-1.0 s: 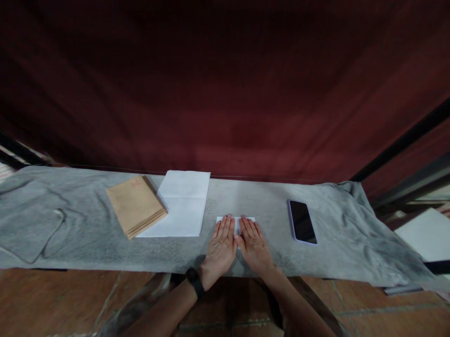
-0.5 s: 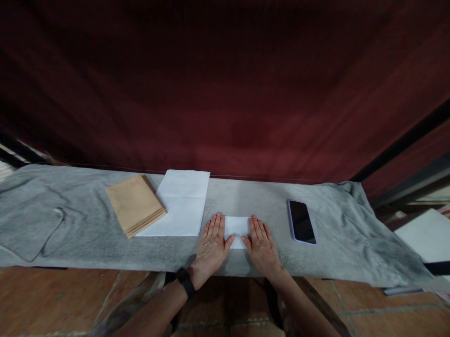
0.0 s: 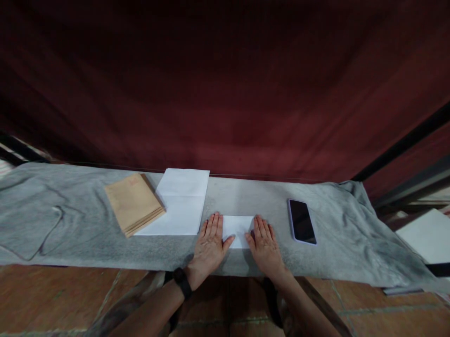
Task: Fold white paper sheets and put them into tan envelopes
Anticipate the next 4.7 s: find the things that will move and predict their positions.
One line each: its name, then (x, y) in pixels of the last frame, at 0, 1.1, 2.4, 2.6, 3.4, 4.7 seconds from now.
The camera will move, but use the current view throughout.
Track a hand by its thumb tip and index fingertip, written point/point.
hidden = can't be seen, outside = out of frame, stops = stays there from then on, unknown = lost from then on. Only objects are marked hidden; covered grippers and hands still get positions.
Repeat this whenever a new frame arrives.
left hand: (232, 237)/(222, 217) (230, 239)/(221, 218) (238, 252)/(238, 229) (237, 252)/(238, 229) (230, 242)/(223, 220) (226, 238)/(222, 219)
right hand: (247, 236)/(255, 219) (241, 239)/(246, 221) (236, 247)/(235, 228) (237, 245)/(239, 225) (243, 242)/(248, 223) (237, 239)/(242, 220)

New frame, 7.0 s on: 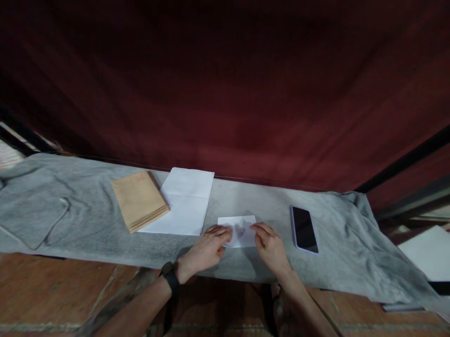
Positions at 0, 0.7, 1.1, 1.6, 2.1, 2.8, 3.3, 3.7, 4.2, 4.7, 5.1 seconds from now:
folded white paper: (238, 231) (236, 233) (236, 237) (237, 244) (234, 233) (234, 225) (233, 230) (231, 236) (237, 232) (235, 232) (248, 225)
tan envelope: (139, 198) (139, 198) (139, 198) (139, 198) (139, 198) (139, 198) (139, 198) (139, 198) (138, 198) (150, 195) (215, 210)
left hand: (219, 247)/(232, 245) (229, 236)/(227, 220) (224, 228)/(229, 223) (229, 237)/(228, 236) (227, 225)/(225, 220) (227, 224)/(226, 225) (225, 244)/(231, 243) (217, 229)/(217, 225) (142, 211)/(119, 208) (153, 203)/(152, 197) (218, 224)/(216, 222)
right hand: (258, 236)/(248, 229) (243, 238)/(250, 221) (245, 237)/(250, 221) (243, 239)/(248, 222) (252, 237)/(246, 221) (242, 229)/(236, 226) (272, 218)/(248, 225) (247, 238)/(246, 231) (251, 233)/(253, 224) (250, 230)/(253, 219) (234, 230)/(231, 224)

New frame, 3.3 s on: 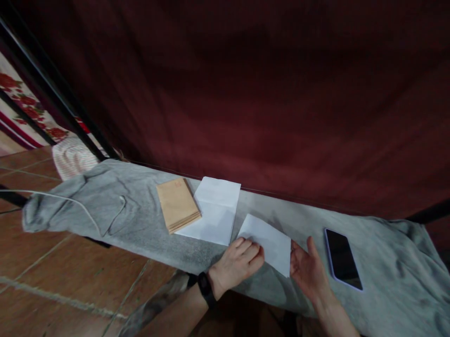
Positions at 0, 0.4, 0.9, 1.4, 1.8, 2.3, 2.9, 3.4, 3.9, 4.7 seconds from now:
folded white paper: (266, 243) (262, 249) (265, 246) (265, 246) (280, 241) hidden hidden hidden hidden (262, 244)
tan envelope: (177, 202) (177, 202) (177, 201) (190, 200) (246, 221) (254, 231) (251, 248) (257, 246) (253, 242) hidden
left hand: (257, 257)/(263, 257) (248, 241)/(247, 236) (180, 213)/(162, 208) (192, 207)/(191, 202) (250, 235)/(247, 233) (261, 248)/(261, 256) (257, 281)/(267, 235) (259, 275)/(267, 230) (255, 265)/(264, 228) unknown
right hand: (307, 236)/(279, 241) (277, 255)/(275, 246) (281, 249)/(281, 240) (280, 246)/(282, 234) (266, 244)/(261, 237) (276, 239)/(273, 237) (274, 250)/(269, 246) (281, 246)/(276, 241) (291, 242)/(283, 245) (278, 246)/(284, 248)

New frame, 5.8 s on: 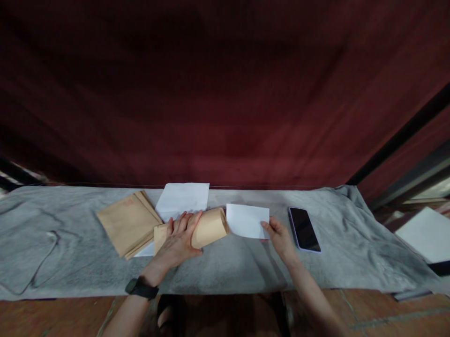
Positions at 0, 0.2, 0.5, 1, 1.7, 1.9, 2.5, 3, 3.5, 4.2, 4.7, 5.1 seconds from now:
folded white paper: (247, 221) (253, 213) (246, 224) (246, 227) (251, 228) hidden hidden hidden hidden hidden hidden hidden
tan envelope: (195, 231) (197, 231) (196, 231) (206, 232) (222, 236) (224, 235) (236, 217) (235, 221) (235, 224) stops
left hand: (197, 248)/(199, 213) (198, 249)/(201, 213) (199, 249)/(202, 214) (208, 252)/(212, 215) (220, 255)/(229, 221) (222, 253)/(231, 221) (244, 245)/(236, 235) (233, 250)/(230, 238) (229, 255)/(221, 227) (230, 245)/(231, 241) (245, 217)/(245, 205) (242, 250)/(246, 233)
right hand: (262, 223)/(260, 224) (267, 220)/(264, 217) (261, 224)/(259, 227) (256, 226)/(254, 231) (250, 235)/(254, 226) (251, 234)/(252, 230) (250, 238)/(250, 232) (254, 243)/(252, 240) (254, 246)/(246, 237) (253, 250)/(240, 240) (252, 250)/(239, 242) (255, 254)/(240, 246)

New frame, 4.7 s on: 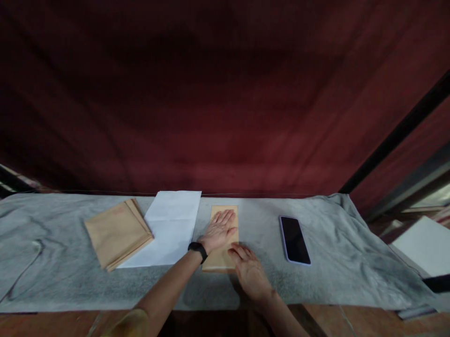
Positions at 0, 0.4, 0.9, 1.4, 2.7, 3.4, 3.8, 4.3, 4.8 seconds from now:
tan envelope: (222, 238) (224, 235) (223, 234) (223, 232) (222, 234) (223, 235) (223, 234) (242, 221) (229, 235)
left hand: (235, 226)/(236, 213) (229, 262)/(235, 243) (224, 260)/(231, 253) (220, 255)/(224, 244) (217, 264)/(222, 245) (213, 260)/(210, 242) (214, 258)/(208, 236) (226, 250)/(229, 240) (223, 260)/(217, 243)
right hand: (239, 262)/(227, 252) (242, 266)/(227, 258) (235, 247)/(228, 236) (229, 247)/(226, 234) (230, 263)/(225, 247) (221, 288)/(229, 259) (220, 281)/(230, 254) (244, 248)/(238, 238) (238, 258)/(228, 272)

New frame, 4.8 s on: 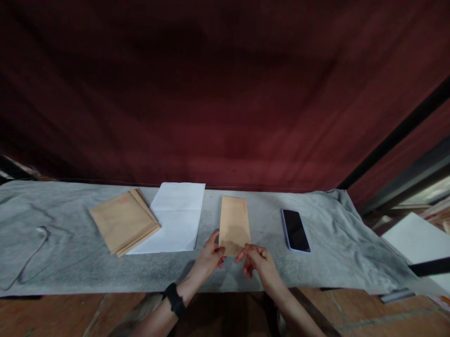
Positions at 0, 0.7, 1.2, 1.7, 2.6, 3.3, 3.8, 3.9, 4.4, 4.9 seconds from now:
left hand: (229, 247)/(223, 232) (239, 245)/(241, 233) (246, 217)/(246, 207) (238, 247)/(243, 233) (246, 289)/(246, 259) (241, 290)/(240, 259) (231, 281)/(229, 259) (231, 281)/(229, 259) (241, 266)/(239, 247) (249, 218)/(245, 206)
right hand: (245, 244)/(235, 258) (227, 272)/(229, 250) (229, 280)/(230, 250) (242, 283)/(236, 258) (256, 280)/(249, 257) (239, 282)/(240, 253) (244, 281)/(248, 253) (245, 281)/(249, 253) (246, 282)/(251, 255) (247, 276)/(247, 253)

